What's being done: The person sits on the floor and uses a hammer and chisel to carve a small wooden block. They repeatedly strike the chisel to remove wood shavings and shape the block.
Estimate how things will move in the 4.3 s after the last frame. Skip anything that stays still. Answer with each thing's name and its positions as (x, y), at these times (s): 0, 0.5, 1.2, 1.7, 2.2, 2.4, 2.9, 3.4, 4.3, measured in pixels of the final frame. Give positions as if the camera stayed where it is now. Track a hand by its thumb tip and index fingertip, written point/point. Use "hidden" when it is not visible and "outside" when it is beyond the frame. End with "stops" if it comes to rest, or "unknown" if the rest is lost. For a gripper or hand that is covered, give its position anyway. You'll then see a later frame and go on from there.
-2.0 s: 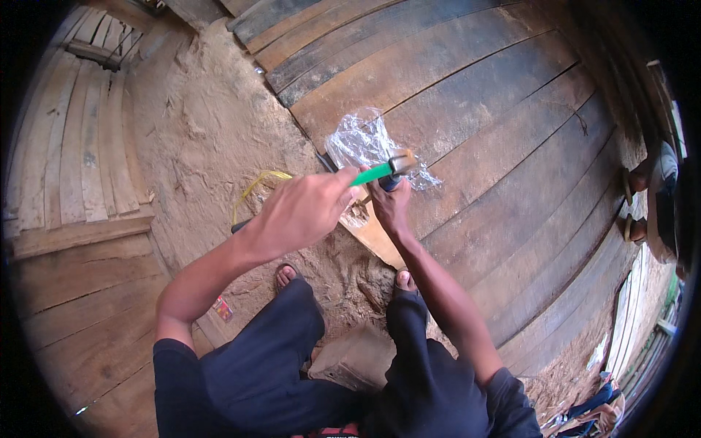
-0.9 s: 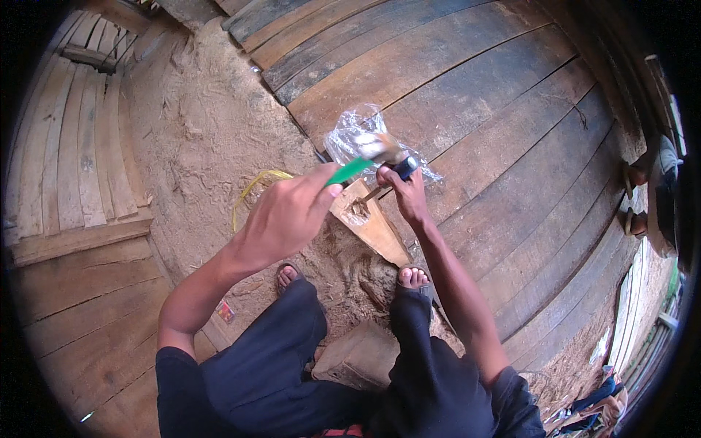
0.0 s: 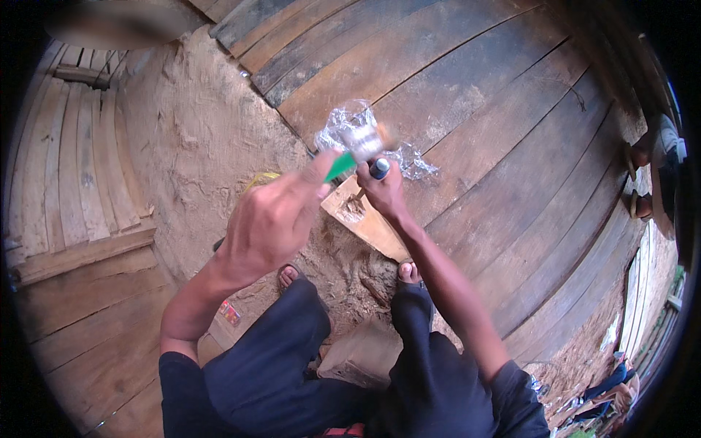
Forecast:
green-handled claw hammer: (340, 166) (347, 167) (343, 170) (336, 175) (355, 179) (362, 179) (361, 173) (353, 172) (350, 173)
blue-handled chisel: (376, 174) (376, 178) (381, 184) (383, 191) (387, 185) (387, 185) (379, 184) (382, 180) (377, 178)
left hand: (319, 195)/(330, 150) (327, 188)/(337, 151) (327, 194)/(334, 158) (323, 195)/(330, 156) (336, 205)/(349, 163) stops
right hand: (359, 166)/(353, 167) (361, 166)/(356, 166) (364, 176)/(359, 177) (368, 184)/(364, 184) (365, 177)/(362, 173) (366, 176)/(361, 171) (360, 177)/(357, 175) stops

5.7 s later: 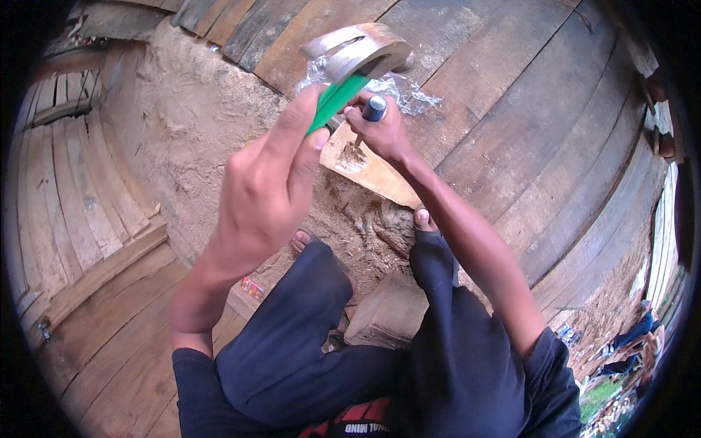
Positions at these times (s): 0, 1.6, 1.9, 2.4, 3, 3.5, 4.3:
green-handled claw hammer: (334, 101) (355, 84) (316, 66) (338, 38) (333, 69) (331, 64) (343, 75)
left hand: (324, 139)/(323, 90) (329, 110)/(335, 74) (313, 94)/(312, 66) (330, 64)/(333, 37) (336, 103)/(334, 81) (326, 92)/(324, 71) (340, 110)/(341, 82)

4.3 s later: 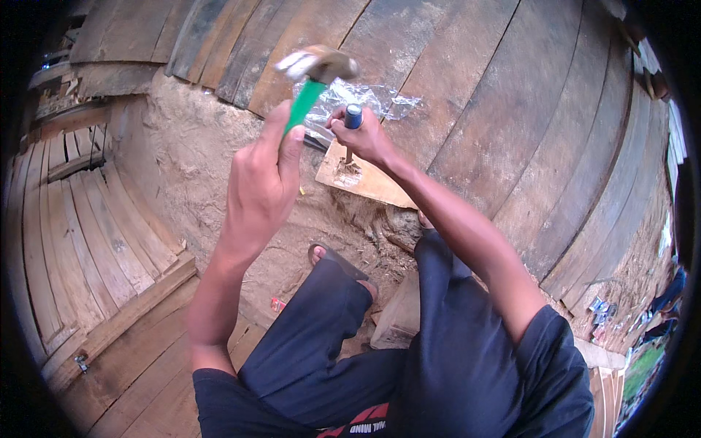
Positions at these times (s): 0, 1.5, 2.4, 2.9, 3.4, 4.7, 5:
green-handled claw hammer: (303, 105) (266, 217) (261, 213) (265, 210) (272, 211) (280, 206) (279, 203)
blue-handled chisel: (352, 125) (368, 122) (369, 135) (370, 135) (372, 136) (359, 130) (356, 136)
left hand: (307, 136)/(305, 111) (268, 230)/(267, 213) (262, 227)/(271, 220) (267, 225)/(273, 212) (274, 228)/(273, 208) (279, 226)/(278, 207) (273, 217)/(269, 197)
right hand: (333, 123)/(332, 128) (348, 111)/(343, 114) (345, 121)/(346, 125) (346, 122)/(346, 127) (350, 121)/(349, 127) (342, 123)/(348, 128) (343, 130)/(344, 129)

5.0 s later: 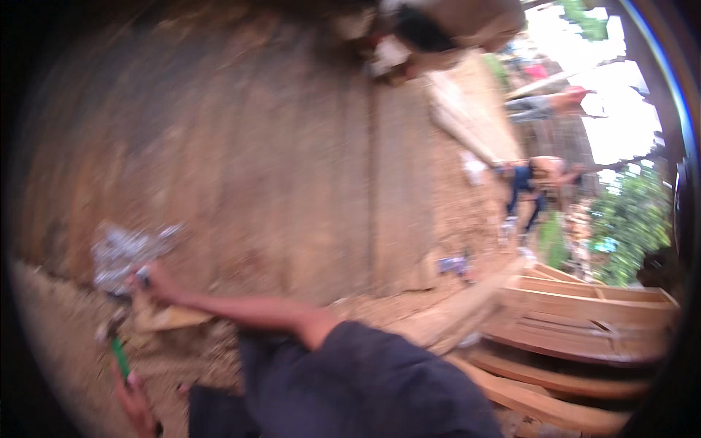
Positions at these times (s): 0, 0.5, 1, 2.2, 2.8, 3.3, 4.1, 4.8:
green-handled claw hammer: (122, 361) (120, 284) (102, 250) hidden hidden (62, 319) (126, 333) (145, 338)
blue-handled chisel: (143, 280) (143, 281) (144, 274) outside (112, 212) (127, 232) (117, 225) (135, 221)
left hand: (124, 374)/(113, 359) (108, 321)/(102, 288) (106, 287)/(95, 256) unknown

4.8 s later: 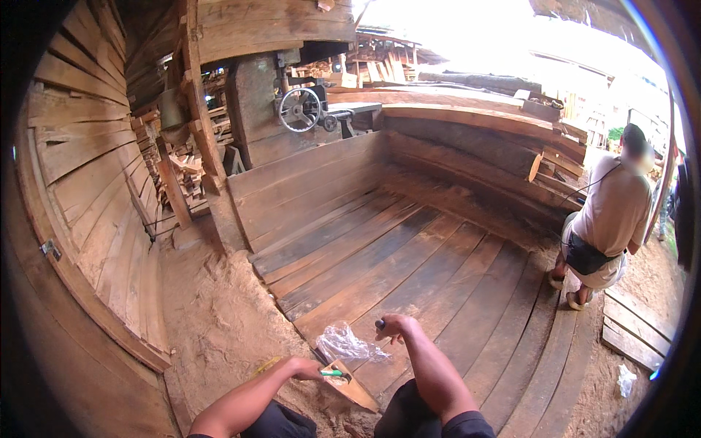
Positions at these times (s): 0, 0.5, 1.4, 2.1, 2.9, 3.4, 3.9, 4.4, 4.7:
green-handled claw hammer: (328, 373) (337, 381) (337, 378) (330, 379) (325, 380) (322, 380) (318, 354) (277, 333) (285, 329)
blue-handled chisel: (381, 325) (389, 325) (390, 324) (385, 325) (393, 325) stops
left hand: (327, 382)/(315, 378) (333, 387)/(314, 385) (330, 383)/(315, 381) (326, 384)/(319, 381) (321, 387)/(315, 384) (318, 387)/(311, 380) (312, 360)/(298, 353) (299, 309)/(301, 324) (299, 311)/(303, 325)
right hand: (376, 341)/(379, 334) (389, 340)/(381, 331) (391, 338)/(387, 327) (384, 340)/(383, 329) (393, 340)/(393, 329) stops

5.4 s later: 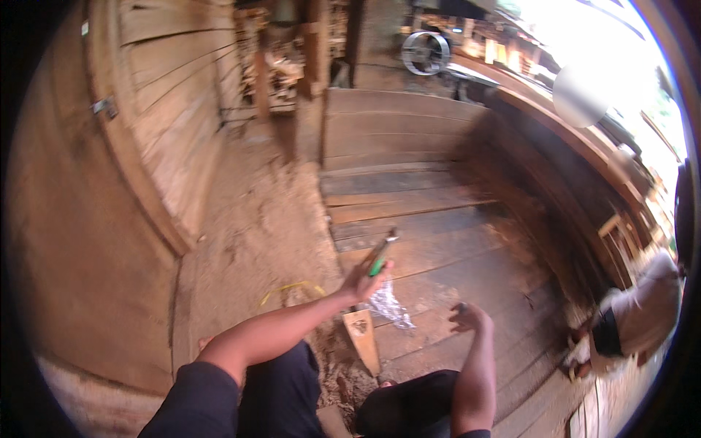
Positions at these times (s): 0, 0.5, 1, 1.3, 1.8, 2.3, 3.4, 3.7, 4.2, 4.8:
green-handled claw hammer: (377, 266) (371, 248) (386, 233) (373, 240) (302, 252) (265, 292) (294, 260) (300, 265) (314, 304) (325, 299)
blue-handled chisel: (461, 310) (466, 302) (449, 281) (417, 301) (388, 332) (374, 335) (348, 283) (349, 290) (362, 322) (366, 303)
tapered wooden block: (363, 337) (363, 337) (363, 337) (363, 337) (363, 337) (363, 337) (363, 337) (363, 337) (342, 324) (350, 312)
left hand: (389, 262)/(382, 277) (381, 248)/(369, 276) (388, 236)/(389, 261) (381, 237)/(378, 269) (313, 251)/(308, 270) (273, 288)/(271, 302) (297, 264)/(294, 275) (303, 267)/(299, 279) (325, 308)/(320, 310) (333, 302)/(329, 298)
right hand: (449, 322)/(450, 311) (452, 316)/(457, 305) (446, 291)/(441, 285) (407, 304)/(403, 300) (383, 337)/(384, 325) (365, 340)/(369, 335) (341, 272)/(342, 279) (340, 282)/(341, 287) (354, 324)/(359, 320) (355, 304)/(363, 306)

